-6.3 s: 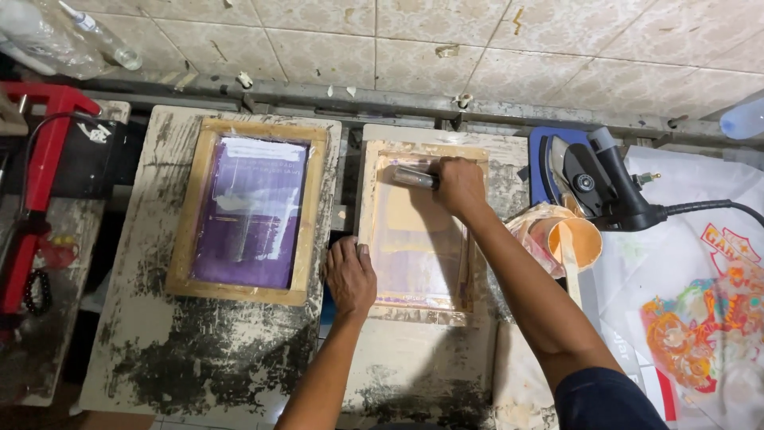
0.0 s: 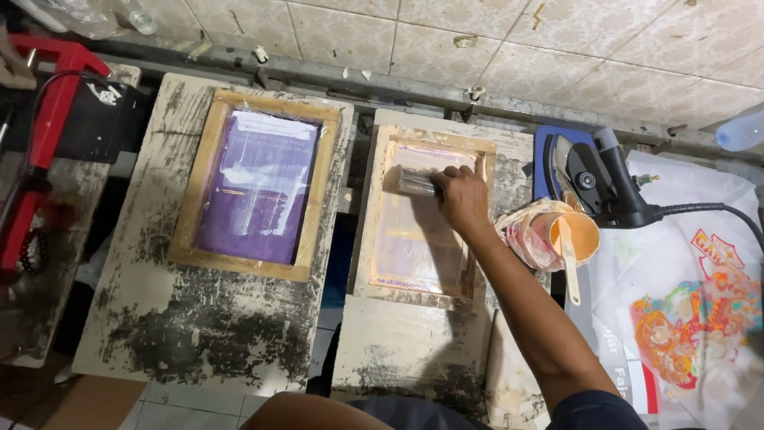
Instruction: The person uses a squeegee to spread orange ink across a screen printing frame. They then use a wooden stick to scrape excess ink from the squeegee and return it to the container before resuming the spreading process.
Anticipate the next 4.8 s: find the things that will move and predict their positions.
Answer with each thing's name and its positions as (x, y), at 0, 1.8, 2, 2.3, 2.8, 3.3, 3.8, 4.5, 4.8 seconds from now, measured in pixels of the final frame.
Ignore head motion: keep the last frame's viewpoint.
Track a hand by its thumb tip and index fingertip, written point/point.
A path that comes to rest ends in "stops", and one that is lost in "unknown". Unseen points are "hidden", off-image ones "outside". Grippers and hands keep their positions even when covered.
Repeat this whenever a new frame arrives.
dark-handled squeegee: (423, 184) (420, 166) (409, 169) (408, 232) (410, 209) (420, 157) (416, 184) (411, 197) (426, 193)
right hand: (441, 196)/(434, 190) (443, 184)/(438, 175) (433, 171)/(420, 167) (413, 236)/(421, 231) (425, 216)/(422, 211) (438, 172)/(436, 162) (436, 196)/(436, 189) (428, 207)/(425, 200) (447, 210)/(444, 201)

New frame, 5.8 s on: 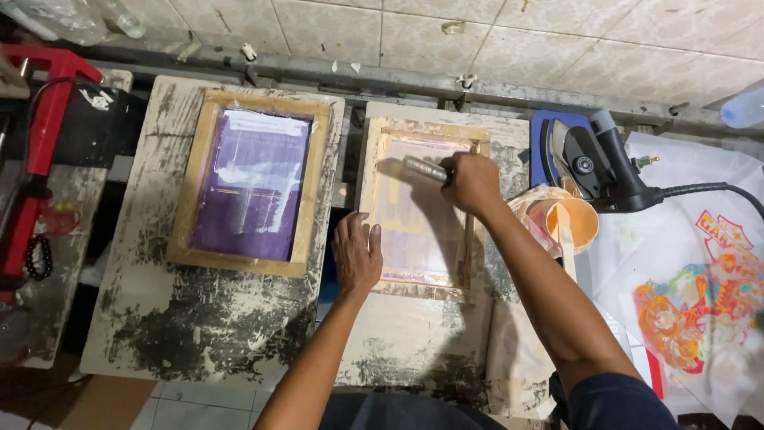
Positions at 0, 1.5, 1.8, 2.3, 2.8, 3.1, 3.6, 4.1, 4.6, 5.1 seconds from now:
dark-handled squeegee: (430, 170) (421, 231) (445, 230) (454, 195) (453, 231) (460, 242) (510, 249) (518, 240) (518, 220) (490, 229)
wooden screen frame with orange ink: (425, 209) (425, 209) (425, 209) (425, 209) (425, 209) (418, 216) (419, 216) (427, 215) (432, 201) (417, 224)
left hand: (372, 225)/(368, 217) (354, 225)/(355, 217) (357, 226)/(355, 218) (404, 263)/(402, 261) (404, 305)/(403, 285) (389, 299)/(393, 287) (394, 302)/(396, 288) (398, 292)/(399, 280) (401, 263)/(402, 250) (390, 306)/(394, 295)
right hand: (448, 193)/(447, 183) (435, 217)/(439, 224) (439, 217)/(454, 220) (472, 204)/(463, 195) (463, 238)/(471, 229) (471, 248)/(474, 242) (512, 253)/(513, 241) (528, 244)/(528, 232) (529, 227)/(531, 212) (503, 236)/(504, 222)

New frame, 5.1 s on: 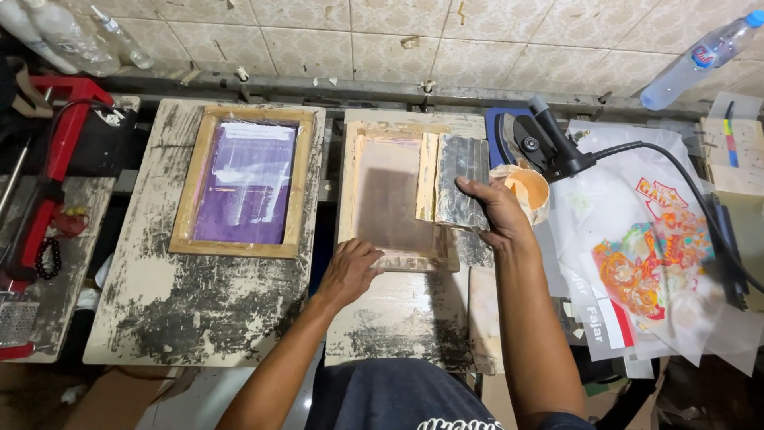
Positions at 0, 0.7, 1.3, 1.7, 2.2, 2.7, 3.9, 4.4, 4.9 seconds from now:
dark-handled squeegee: (454, 180) (418, 200) (368, 193) (371, 191) (378, 185) (376, 183) (376, 181) (377, 186) (380, 192)
flat wooden stick: (523, 196) (523, 196) (522, 193) (549, 187) (452, 230) stops
left hand: (378, 269)/(381, 261) (411, 225)/(408, 226) (340, 190)/(335, 189) (352, 176)/(340, 177) (360, 166)/(344, 174) (359, 162)/(344, 171) (357, 159)/(342, 164) (354, 168)/(356, 170) (355, 175)/(357, 177)
right hand: (465, 183)/(465, 175) (419, 204)/(419, 205) (519, 206)/(550, 198) (563, 208)/(569, 217) (481, 244)/(470, 233) (472, 242)/(464, 231) (475, 244)/(468, 233) stops

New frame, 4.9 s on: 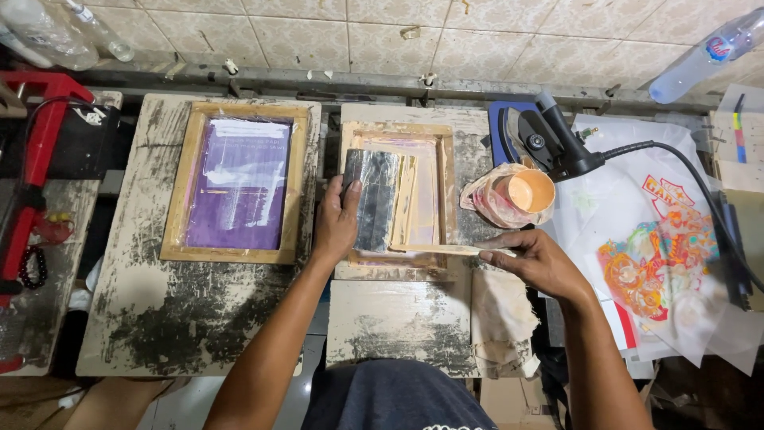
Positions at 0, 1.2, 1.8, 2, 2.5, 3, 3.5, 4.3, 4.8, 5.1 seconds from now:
dark-handled squeegee: (378, 201) (376, 217) (370, 230) (359, 231) (346, 223) (352, 218) (356, 217) (380, 209) (387, 221) (387, 228)
flat wooden stick: (451, 250) (453, 200) (461, 174) (450, 172) (392, 182) (406, 183) (443, 201) (447, 263) (445, 245) (456, 224)
left hand: (352, 185)/(354, 185) (350, 201)/(352, 198) (343, 215)/(346, 211) (336, 215)/(333, 211) (327, 208)/(312, 206) (330, 203)/(313, 204) (336, 203)/(320, 207) (357, 203)/(365, 203) (360, 209)/(372, 214) (362, 212)/(375, 216)
right hand: (481, 258)/(474, 248) (484, 211)/(481, 201) (480, 184)/(479, 176) (469, 192)/(474, 181) (409, 209)/(408, 198) (419, 221)/(418, 208) (460, 240)/(456, 230) (478, 280)/(461, 265) (480, 264)/(466, 250) (485, 246)/(472, 229)

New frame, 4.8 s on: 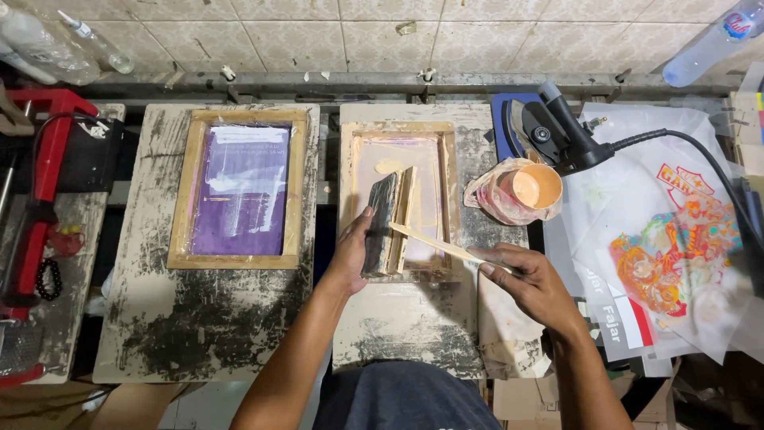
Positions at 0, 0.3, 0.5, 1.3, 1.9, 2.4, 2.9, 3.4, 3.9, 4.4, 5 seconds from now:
dark-handled squeegee: (389, 222) (389, 229) (390, 239) (361, 245) (355, 240) (351, 236) (379, 221) (371, 210) (372, 208) (374, 219) (379, 236)
flat wooden stick: (446, 247) (456, 226) (462, 211) (419, 196) (412, 193) (431, 185) (464, 195) (481, 220) (468, 257) (473, 253) (479, 226)
left hand: (361, 211)/(374, 216) (363, 214)/(376, 218) (368, 217)/(381, 224) (349, 221)/(362, 234) (343, 221)/(359, 219) (346, 231)/(373, 234) (368, 222)/(379, 215) (372, 221)/(353, 217) (340, 213)/(355, 213) (335, 228)/(362, 225) (349, 249)/(361, 240)
right hand: (483, 266)/(468, 252) (488, 248)/(474, 230) (493, 232)/(481, 216) (445, 228)/(437, 212) (429, 237)/(422, 219) (449, 223)/(445, 208) (487, 237)/(480, 218) (520, 246)/(508, 235) (512, 271)/(495, 259) (526, 265)/(507, 259) (532, 237)/(515, 226)

